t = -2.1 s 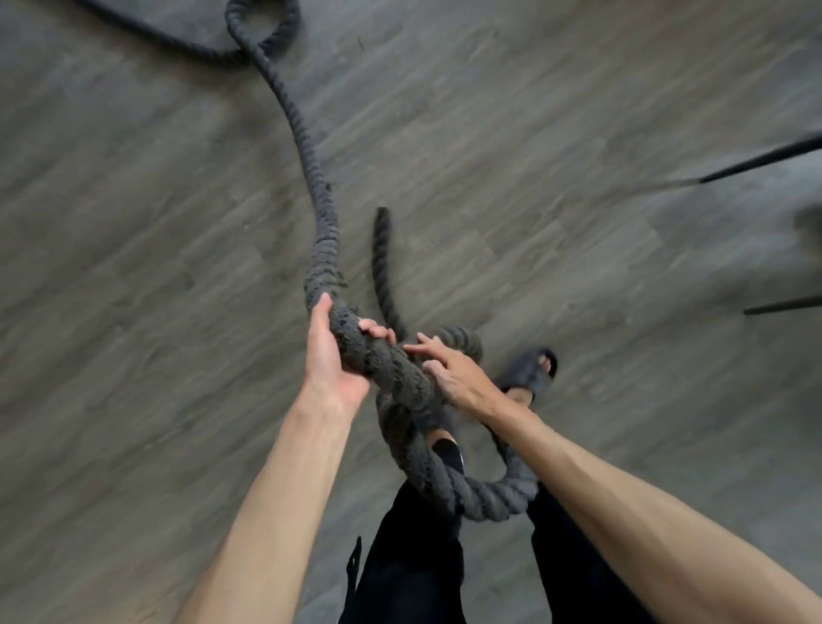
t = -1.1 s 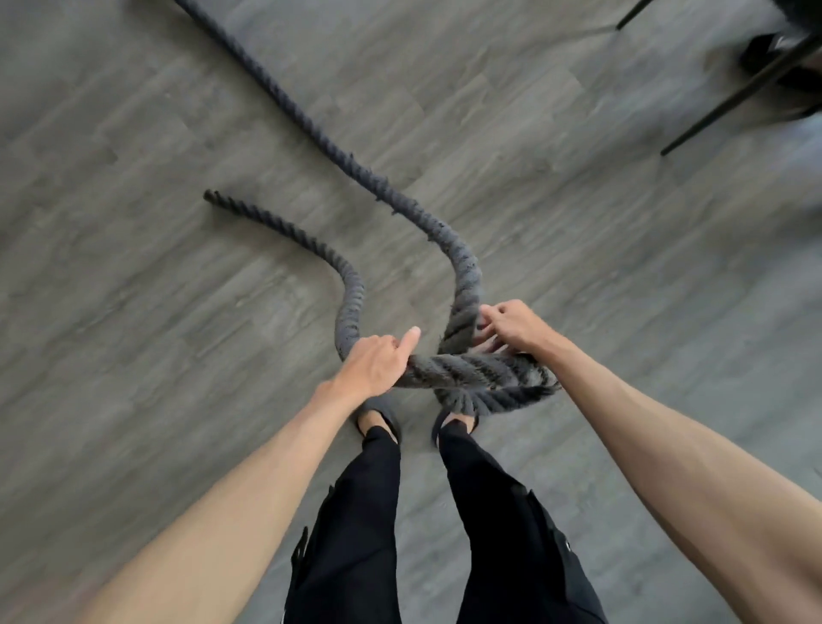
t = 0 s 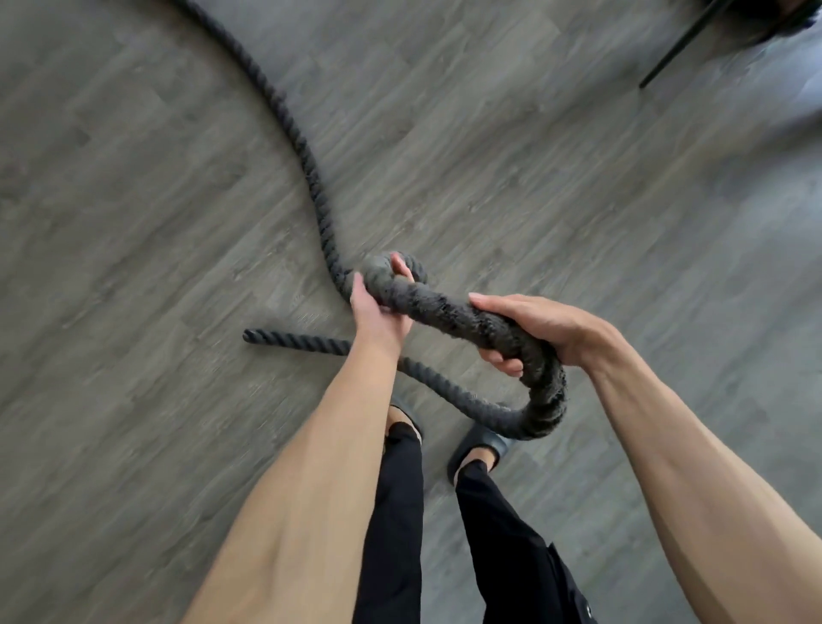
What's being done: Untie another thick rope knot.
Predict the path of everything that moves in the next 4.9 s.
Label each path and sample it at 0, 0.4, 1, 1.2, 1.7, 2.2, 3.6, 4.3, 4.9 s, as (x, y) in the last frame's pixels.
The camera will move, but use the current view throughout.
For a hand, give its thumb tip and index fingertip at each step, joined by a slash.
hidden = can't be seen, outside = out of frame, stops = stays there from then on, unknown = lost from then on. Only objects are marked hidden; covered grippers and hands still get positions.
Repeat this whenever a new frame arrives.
thick dark gray rope: (450, 316) (474, 232) (520, 299) (497, 342) (434, 281) (474, 332) (463, 428) stops
left hand: (365, 258)/(404, 257) (521, 297)/(486, 274) (410, 276)/(445, 299) (449, 261)/(469, 284) (348, 220)/(368, 238) (349, 277)/(343, 289) (376, 417)/(383, 409) (542, 459)/(542, 456) (583, 409)/(562, 404)
right hand: (471, 301)/(472, 339) (533, 224)/(501, 247) (504, 295)/(496, 323) (505, 313)/(473, 355) (510, 373)/(456, 383) (650, 265)/(661, 280) (513, 416)/(509, 430) (580, 434)/(575, 438) (606, 391)/(605, 397)

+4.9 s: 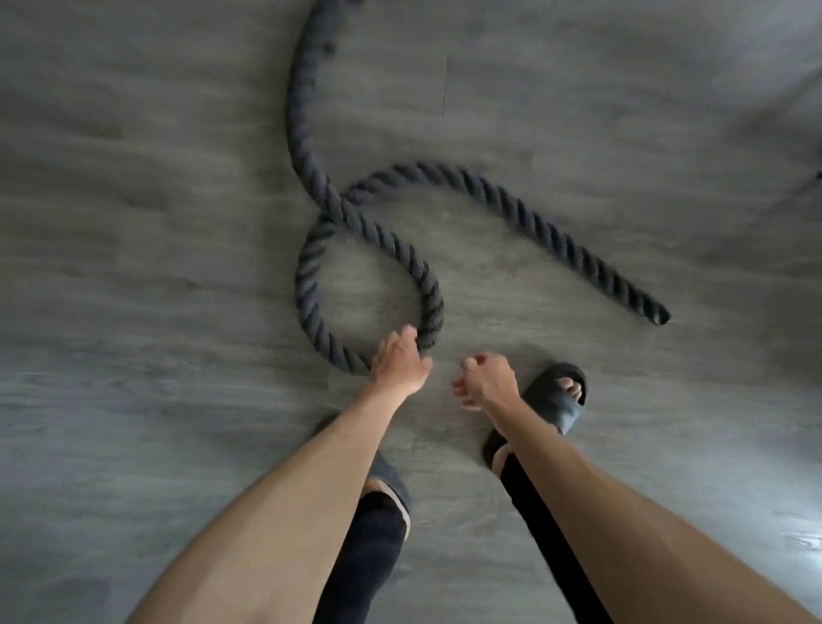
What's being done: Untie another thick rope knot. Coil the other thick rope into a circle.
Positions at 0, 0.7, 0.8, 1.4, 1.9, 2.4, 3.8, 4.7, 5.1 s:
thick dark gray rope: (340, 210) (373, 284) (307, 273) (110, 369) (110, 369) (540, 201) (517, 185) (504, 220) (510, 203)
left hand: (425, 355)/(412, 334) (344, 348)/(330, 348) (292, 349)/(270, 342) (219, 398)/(222, 393) (418, 264)/(403, 244) (526, 211)/(513, 236) (500, 194)/(483, 168) (503, 205)/(486, 175) (507, 242)/(514, 166)
right hand: (469, 362)/(460, 370) (362, 307)/(378, 309) (293, 297)/(315, 288) (314, 371)/(316, 391) (517, 252)/(529, 266) (585, 159)/(601, 167) (541, 204)/(554, 181) (508, 244)/(536, 178) (507, 240)/(539, 181)

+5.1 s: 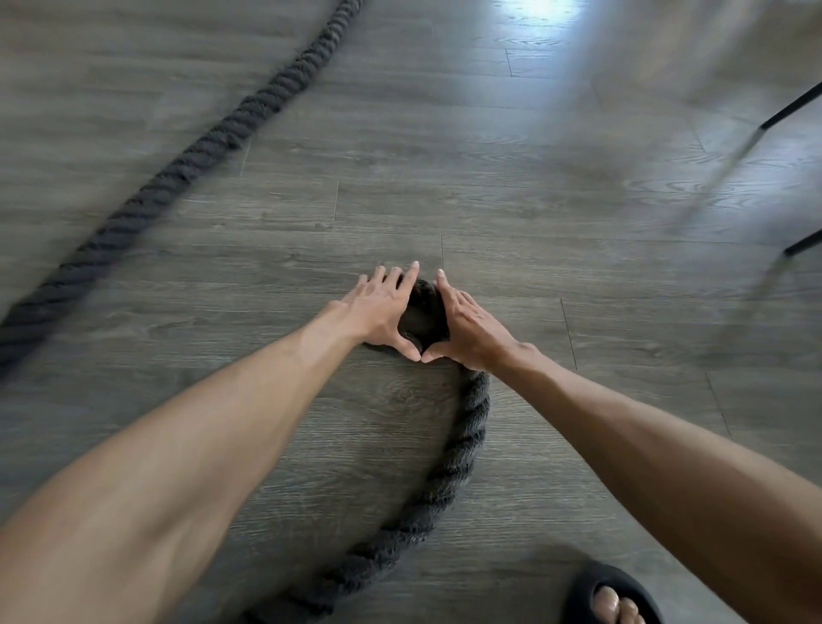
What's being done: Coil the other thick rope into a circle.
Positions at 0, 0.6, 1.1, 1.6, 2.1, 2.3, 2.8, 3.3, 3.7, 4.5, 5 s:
thick dark gray rope: (426, 315) (389, 300) (379, 390) (372, 313) (397, 399) (389, 419) (373, 377) (384, 401) (327, 402) (358, 309) (360, 284)
left hand: (420, 357)/(412, 264) (400, 320)/(338, 313) (371, 348)/(374, 278) (351, 325)/(313, 296) (360, 337)/(345, 274) (359, 334)/(328, 285) (354, 324)/(321, 256) (360, 339)/(331, 284) (301, 337)/(246, 305) (314, 228)/(269, 186) (321, 202)/(279, 177)
right hand: (422, 356)/(448, 279) (358, 352)/(438, 300) (377, 346)/(381, 282) (388, 340)/(451, 304) (377, 334)/(383, 285) (391, 340)/(400, 278) (420, 338)/(425, 278) (417, 356)/(475, 317) (351, 344)/(410, 300) (344, 224)/(357, 169) (376, 224)/(382, 173)

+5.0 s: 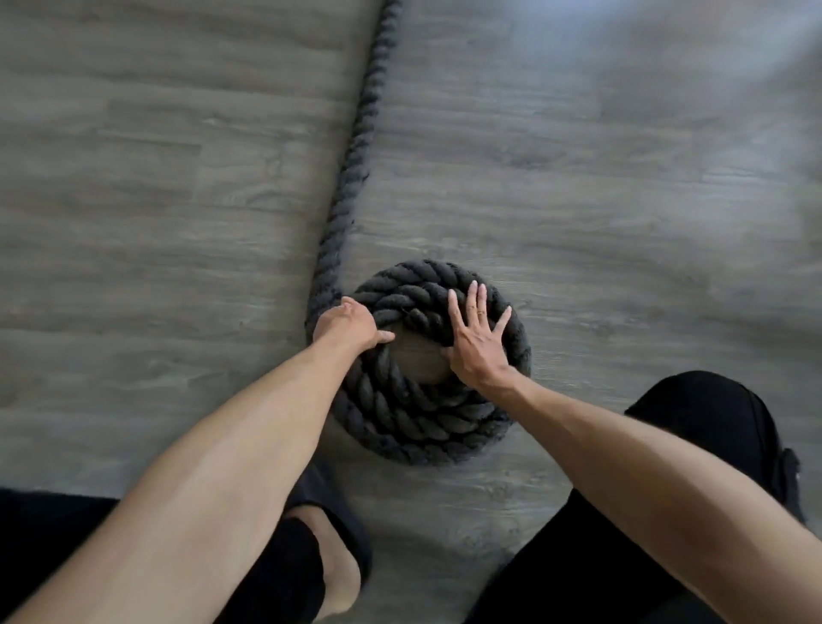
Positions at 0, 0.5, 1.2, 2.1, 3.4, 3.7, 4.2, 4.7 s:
thick dark gray rope: (424, 392) (413, 351) (429, 269) (440, 194) (444, 164) (447, 151) (445, 164) (443, 173)
left hand: (394, 335)/(347, 294) (410, 301)/(407, 226) (422, 234)/(363, 179) (407, 146)/(369, 163) (457, 83)/(452, 68) (463, 4)/(468, 60) (478, 35)/(476, 31) (392, 82)/(366, 65)
right hand: (448, 349)/(456, 291) (455, 320)/(506, 288) (455, 216)/(479, 165) (493, 172)/(493, 123) (497, 156)/(520, 111) (499, 156)/(521, 111) (501, 158)/(521, 113) (494, 157)/(520, 112)

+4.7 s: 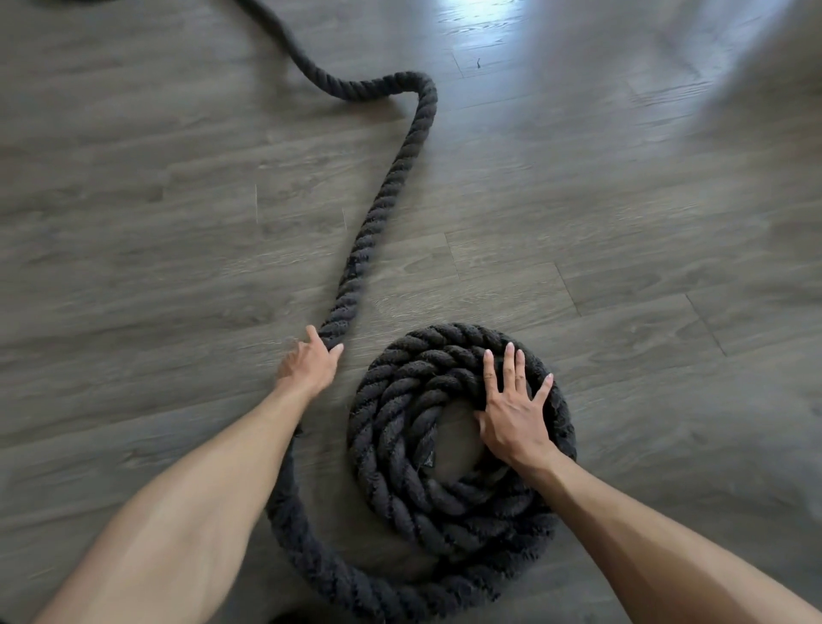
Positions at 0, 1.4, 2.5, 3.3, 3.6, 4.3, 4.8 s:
thick dark gray rope: (424, 444) (449, 467) (397, 420) (402, 318) (401, 313) (366, 282) (325, 241)
left hand: (337, 348)/(304, 334) (431, 407)/(392, 334) (365, 369)/(293, 337) (362, 304)/(296, 347) (364, 297)/(302, 343) (341, 235)/(318, 178) (297, 208)/(255, 180)
right hand: (478, 407)/(491, 350) (471, 408)/(491, 345) (426, 372)/(477, 341) (386, 266)/(397, 222) (394, 275)/(418, 233) (373, 243)/(407, 213) (351, 213)/(372, 179)

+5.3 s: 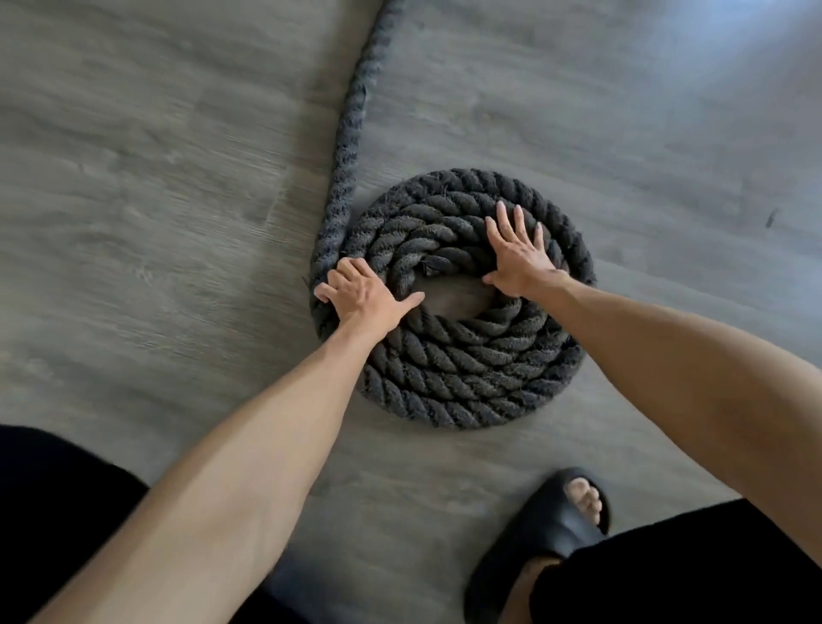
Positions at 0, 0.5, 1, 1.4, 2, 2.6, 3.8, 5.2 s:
thick dark gray rope: (456, 331) (493, 308) (522, 266) (503, 263) (481, 182) (503, 88) (524, 34) outside
left hand: (423, 294)/(348, 268) (443, 278)/(366, 260) (455, 247)/(414, 241) (528, 173)/(522, 95) (471, 102)/(433, 55) (470, 43)/(413, 37) outside outside
right hand: (487, 278)/(491, 216) (521, 262)/(556, 218) (549, 209)/(571, 160) (544, 239)/(598, 218) (530, 135)/(554, 80) (530, 40)/outside (558, 21)/(611, 5) outside

